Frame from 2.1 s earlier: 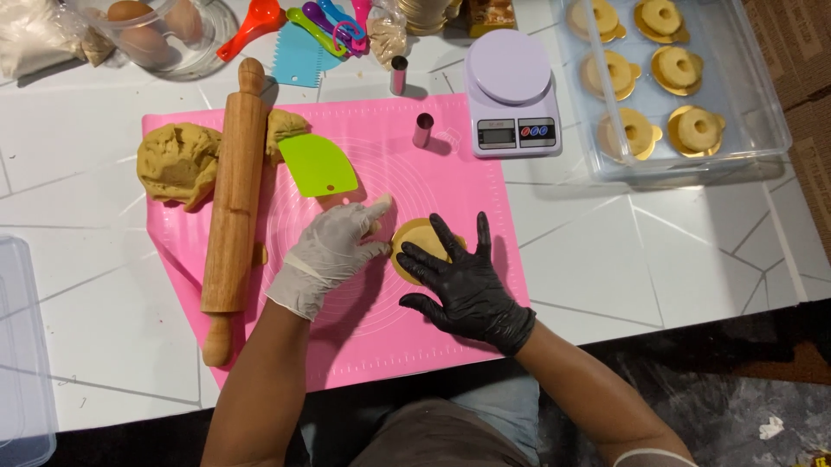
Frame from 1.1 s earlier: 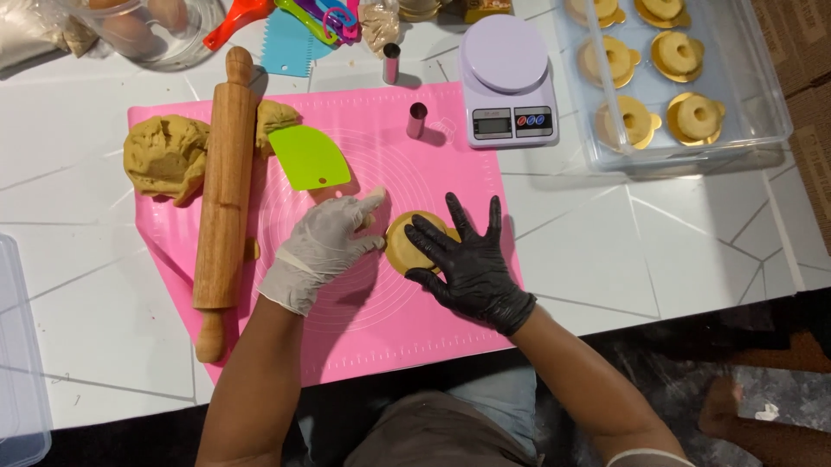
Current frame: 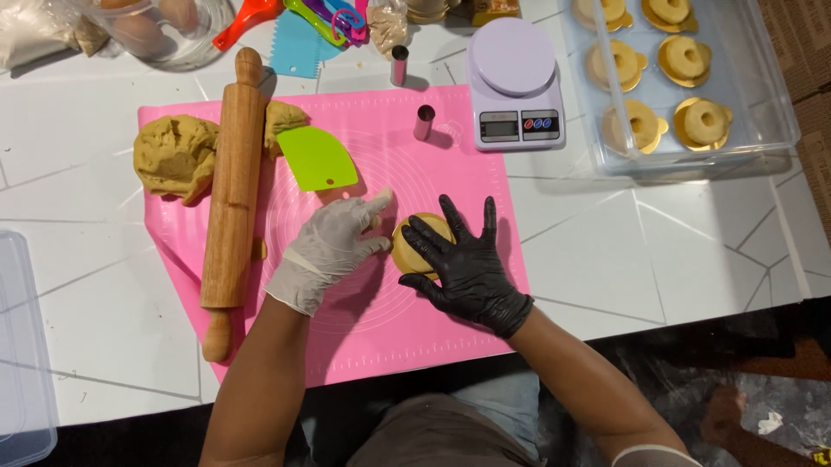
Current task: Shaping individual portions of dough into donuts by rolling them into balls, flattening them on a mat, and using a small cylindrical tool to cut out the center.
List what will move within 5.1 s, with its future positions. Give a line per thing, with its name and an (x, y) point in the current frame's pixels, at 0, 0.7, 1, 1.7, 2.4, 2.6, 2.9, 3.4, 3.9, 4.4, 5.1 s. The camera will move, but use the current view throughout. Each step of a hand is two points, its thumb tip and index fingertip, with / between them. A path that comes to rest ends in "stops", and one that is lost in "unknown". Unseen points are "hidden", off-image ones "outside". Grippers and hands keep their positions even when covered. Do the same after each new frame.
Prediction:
right hand: (400, 280)/(402, 231) (399, 293)/(398, 250) (404, 296)/(403, 253) (414, 302)/(414, 257) (425, 293)/(419, 247) (429, 289)/(425, 243) (425, 281)/(426, 234) (416, 269)/(414, 228) (402, 276)/(399, 236) (394, 289)/(389, 250) (394, 305)/(399, 257)

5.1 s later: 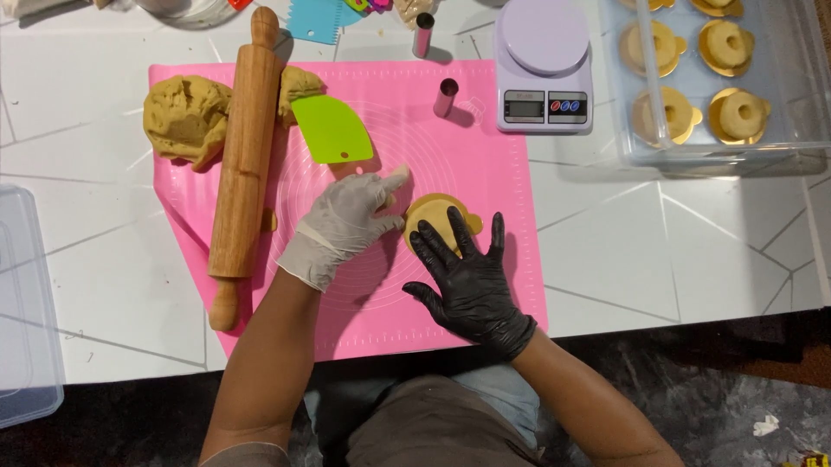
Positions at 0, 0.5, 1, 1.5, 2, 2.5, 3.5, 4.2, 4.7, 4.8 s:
right hand: (402, 286)/(410, 238) (410, 286)/(412, 236) (404, 267)/(409, 221) (402, 260)/(413, 216) (405, 255)/(420, 211) (421, 247)/(426, 210) (456, 251)/(441, 224) (439, 237)/(428, 207) (425, 240)/(415, 210) (424, 241)/(413, 212)

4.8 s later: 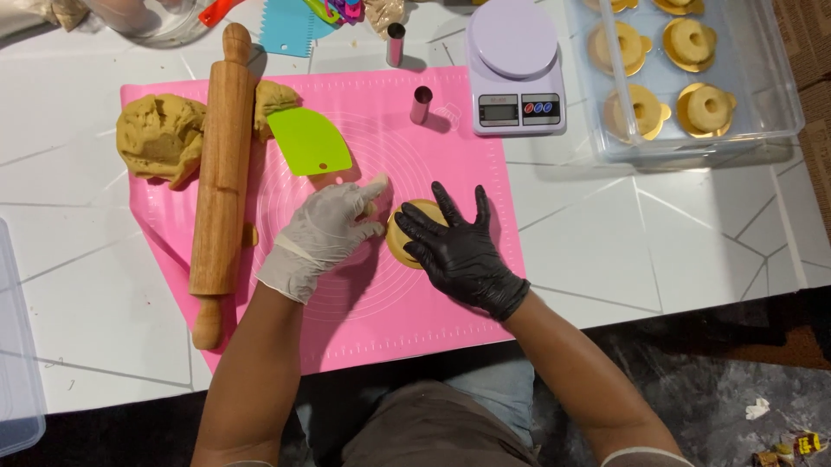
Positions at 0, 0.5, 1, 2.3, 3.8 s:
right hand: (410, 247)/(398, 218) (402, 270)/(392, 239) (411, 279)/(401, 248) (426, 264)/(415, 235) (435, 245)/(424, 218)

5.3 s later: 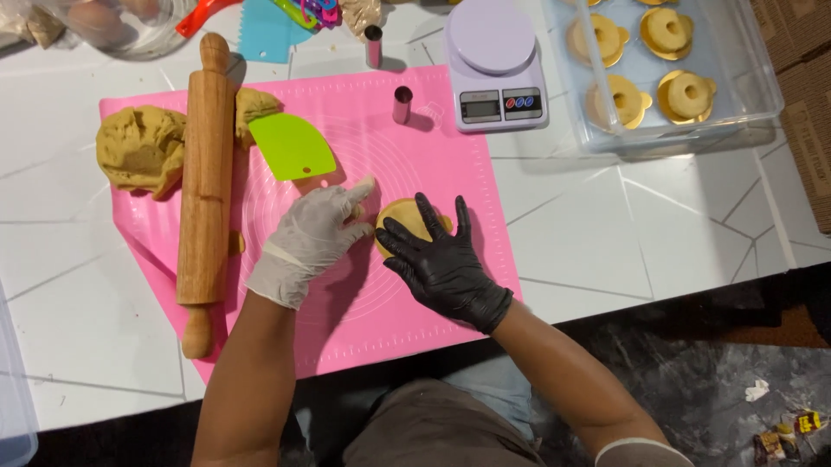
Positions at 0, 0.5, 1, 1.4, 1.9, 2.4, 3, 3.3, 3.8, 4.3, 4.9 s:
right hand: (389, 256)/(379, 227) (388, 263)/(376, 235) (395, 257)/(383, 228) (397, 245)/(384, 216) (386, 253)/(377, 225) (386, 271)/(374, 240) (400, 277)/(386, 246) (413, 273)/(398, 242) (406, 279)/(394, 248) (398, 271)/(387, 242) (386, 253)/(377, 229)

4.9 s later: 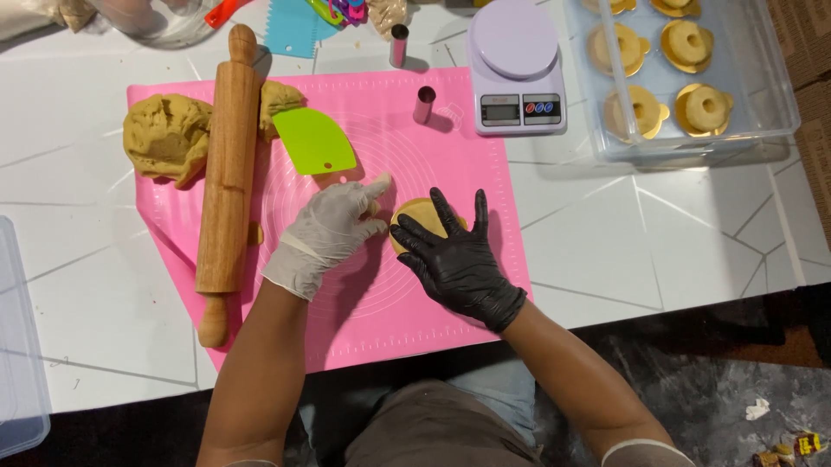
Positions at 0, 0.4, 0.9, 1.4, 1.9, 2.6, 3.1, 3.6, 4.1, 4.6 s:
right hand: (402, 254)/(394, 229) (406, 243)/(400, 219) (417, 241)/(408, 216) (424, 240)/(414, 212) (432, 243)/(421, 215) (439, 251)/(424, 221) (428, 275)/(414, 239) (440, 266)/(426, 235) (435, 272)/(423, 241) (450, 262)/(431, 233)

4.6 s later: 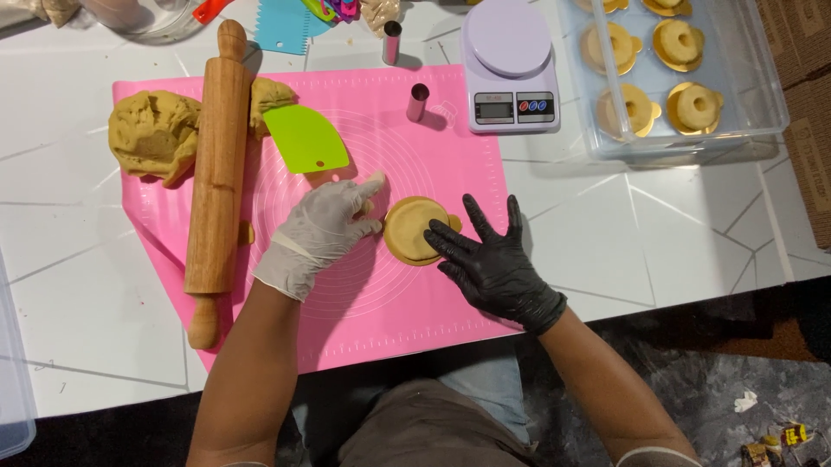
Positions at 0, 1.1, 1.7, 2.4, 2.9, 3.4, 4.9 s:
right hand: (444, 262)/(425, 233) (444, 220)/(424, 193) (454, 229)/(434, 204) (462, 233)/(443, 207) (460, 238)/(443, 209) (453, 249)/(443, 213) (403, 242)/(384, 216)

